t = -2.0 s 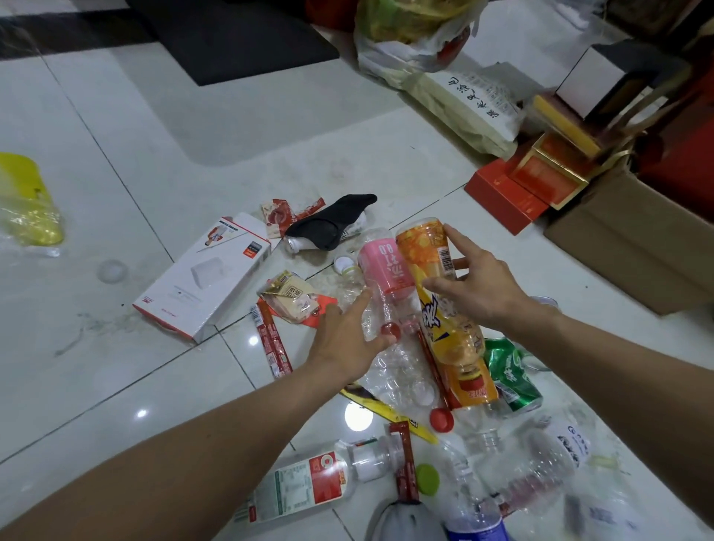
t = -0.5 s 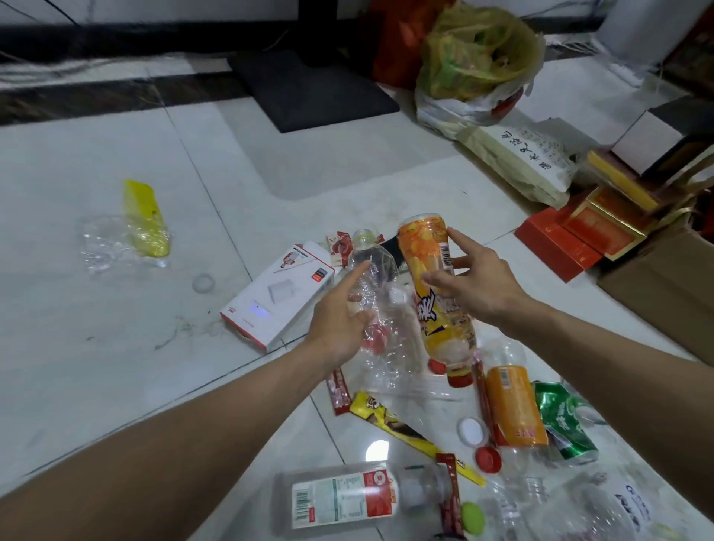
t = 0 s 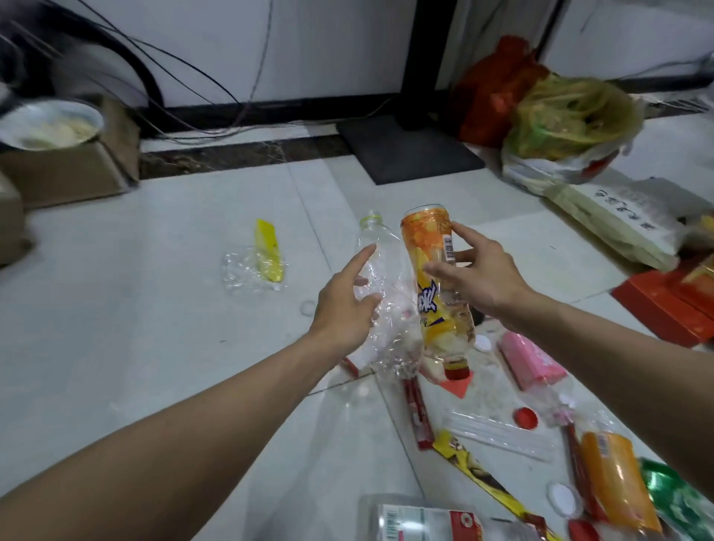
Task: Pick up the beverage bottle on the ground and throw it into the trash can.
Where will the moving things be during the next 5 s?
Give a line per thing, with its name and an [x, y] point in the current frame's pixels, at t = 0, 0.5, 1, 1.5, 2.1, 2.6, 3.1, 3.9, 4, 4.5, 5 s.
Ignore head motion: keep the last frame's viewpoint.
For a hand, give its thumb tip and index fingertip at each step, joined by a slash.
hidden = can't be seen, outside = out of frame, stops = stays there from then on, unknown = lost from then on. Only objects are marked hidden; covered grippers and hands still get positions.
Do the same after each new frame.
orange and yellow drink bottle with red cap: [437, 288] [146, 123] hidden hidden hidden hidden hidden hidden hidden hidden hidden
clear unlabelled plastic bottle: [387, 292] [141, 182] hidden hidden hidden hidden hidden hidden hidden hidden hidden
left hand: [374, 292]/[375, 241] [106, 172]/[77, 80] unknown
right hand: [425, 262]/[446, 218] [187, 117]/[208, 55] outside unknown

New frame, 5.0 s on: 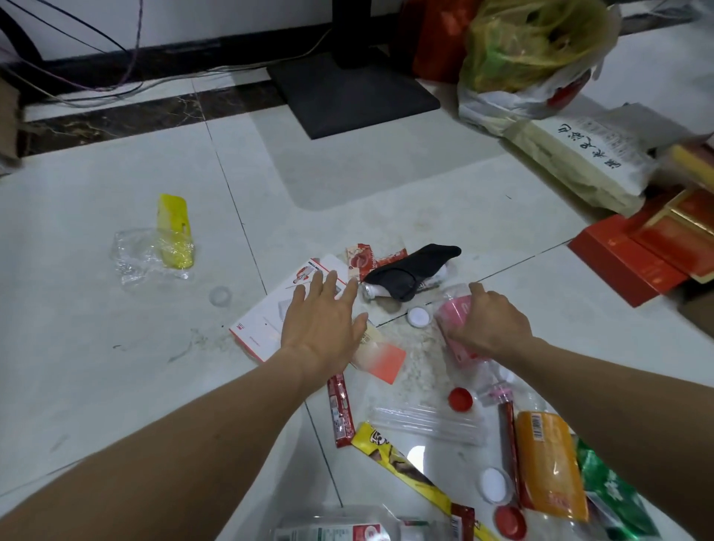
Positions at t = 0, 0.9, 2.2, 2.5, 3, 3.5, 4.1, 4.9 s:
pink-label plastic bottle: [464, 335] [437, 354] [463, 265] [457, 269] [369, 247] [83, 176] outside hidden
small white AD milk bottle: [404, 286] [404, 286] [408, 259] [401, 261] [292, 220] outside hidden hidden
left hand: [365, 308]/[353, 269] [348, 346]/[345, 294] [382, 281]/[401, 241] [385, 280]/[391, 244] [278, 248]/[275, 200] outside unknown
right hand: [443, 310]/[470, 295] [414, 345]/[455, 311] [445, 264]/[473, 236] [439, 270]/[468, 237] [345, 236]/[386, 203] [46, 170]/[101, 120] outside unknown

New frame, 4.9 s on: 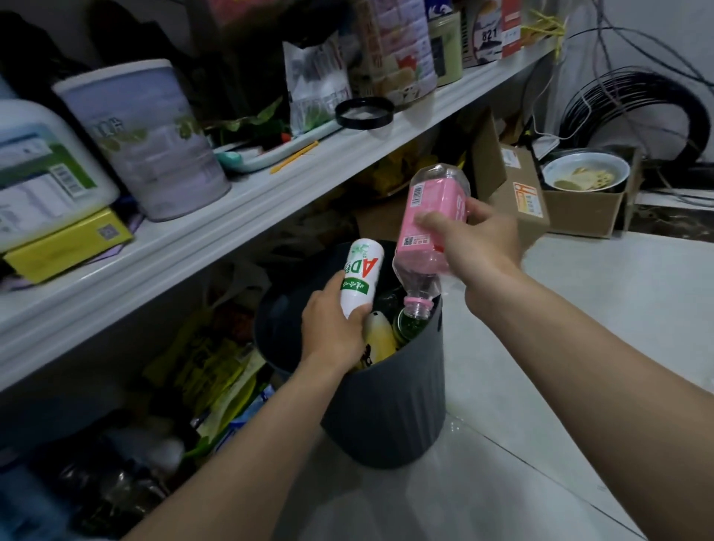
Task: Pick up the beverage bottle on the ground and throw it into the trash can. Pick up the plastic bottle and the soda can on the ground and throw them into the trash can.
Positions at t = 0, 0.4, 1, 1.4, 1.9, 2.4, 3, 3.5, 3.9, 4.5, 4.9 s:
pink-label plastic bottle: [430, 232] [423, 239] [388, 294] stops
small white AD milk bottle: [360, 279] [376, 322] [376, 334] stops
left hand: [368, 301]/[346, 266] [374, 305]/[349, 268] [355, 291]/[334, 259] [387, 273]/[367, 242] [590, 255]/[565, 216] outside outside unknown
right hand: [418, 209]/[459, 193] [409, 213]/[448, 199] [391, 237]/[425, 220] [432, 239]/[451, 221] [633, 257]/[640, 216] outside unknown

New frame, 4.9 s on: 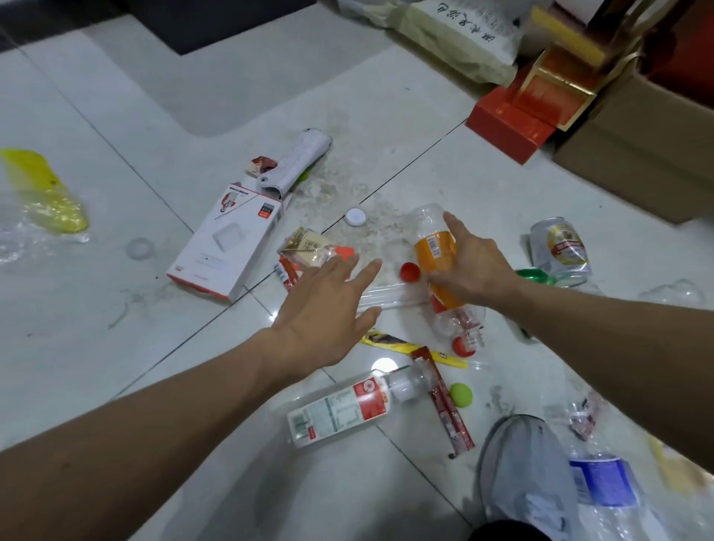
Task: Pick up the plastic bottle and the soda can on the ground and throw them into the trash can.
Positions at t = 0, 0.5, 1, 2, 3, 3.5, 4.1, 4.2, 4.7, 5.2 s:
capless clear bottle with orange label: [444, 273] [413, 273] [414, 274] [345, 231] outside hidden hidden hidden hidden hidden
clear bottle with red and white label: [349, 406] [349, 406] [355, 398] [234, 271] hidden hidden hidden hidden hidden hidden
left hand: [379, 302]/[379, 250] [373, 395]/[373, 320] [364, 424]/[376, 349] [253, 290]/[214, 235] unknown
right hand: [426, 272]/[448, 208] [392, 272]/[413, 206] [393, 274]/[414, 208] [320, 232]/[341, 159] unknown

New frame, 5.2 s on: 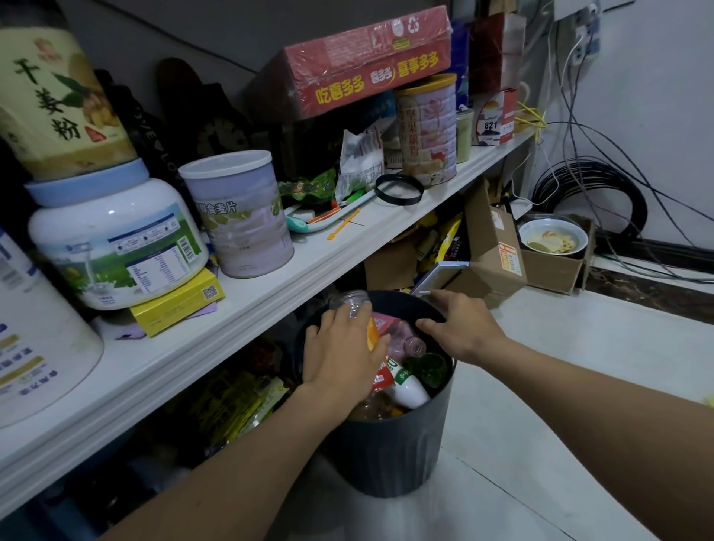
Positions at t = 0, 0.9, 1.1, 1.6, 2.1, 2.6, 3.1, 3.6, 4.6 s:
left hand: [386, 327]/[365, 290] outside outside outside unknown
right hand: [416, 319]/[421, 296] outside outside outside unknown

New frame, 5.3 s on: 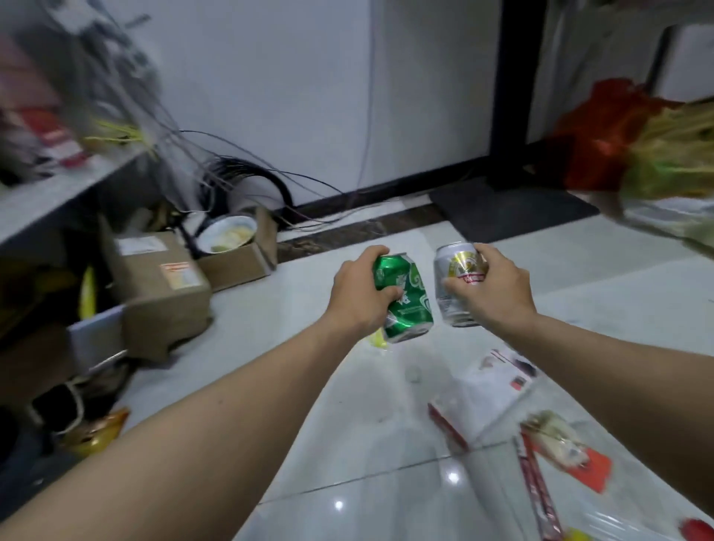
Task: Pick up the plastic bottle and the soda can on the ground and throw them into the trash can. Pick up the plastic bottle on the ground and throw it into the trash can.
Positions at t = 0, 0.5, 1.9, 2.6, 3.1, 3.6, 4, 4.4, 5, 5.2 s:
silver can with gold label: [461, 283] [196, 281] outside outside outside outside hidden hidden hidden hidden
dented green soda can: [403, 297] [147, 315] outside outside outside outside hidden hidden hidden hidden
left hand: [399, 287]/[387, 249] [134, 307]/[116, 266] outside outside outside [150, 310]/[135, 272] [495, 263]/[472, 223] outside outside outside
right hand: [445, 278]/[464, 251] [180, 277]/[205, 248] outside outside outside [191, 289]/[193, 245] [531, 258]/[534, 210] outside outside outside

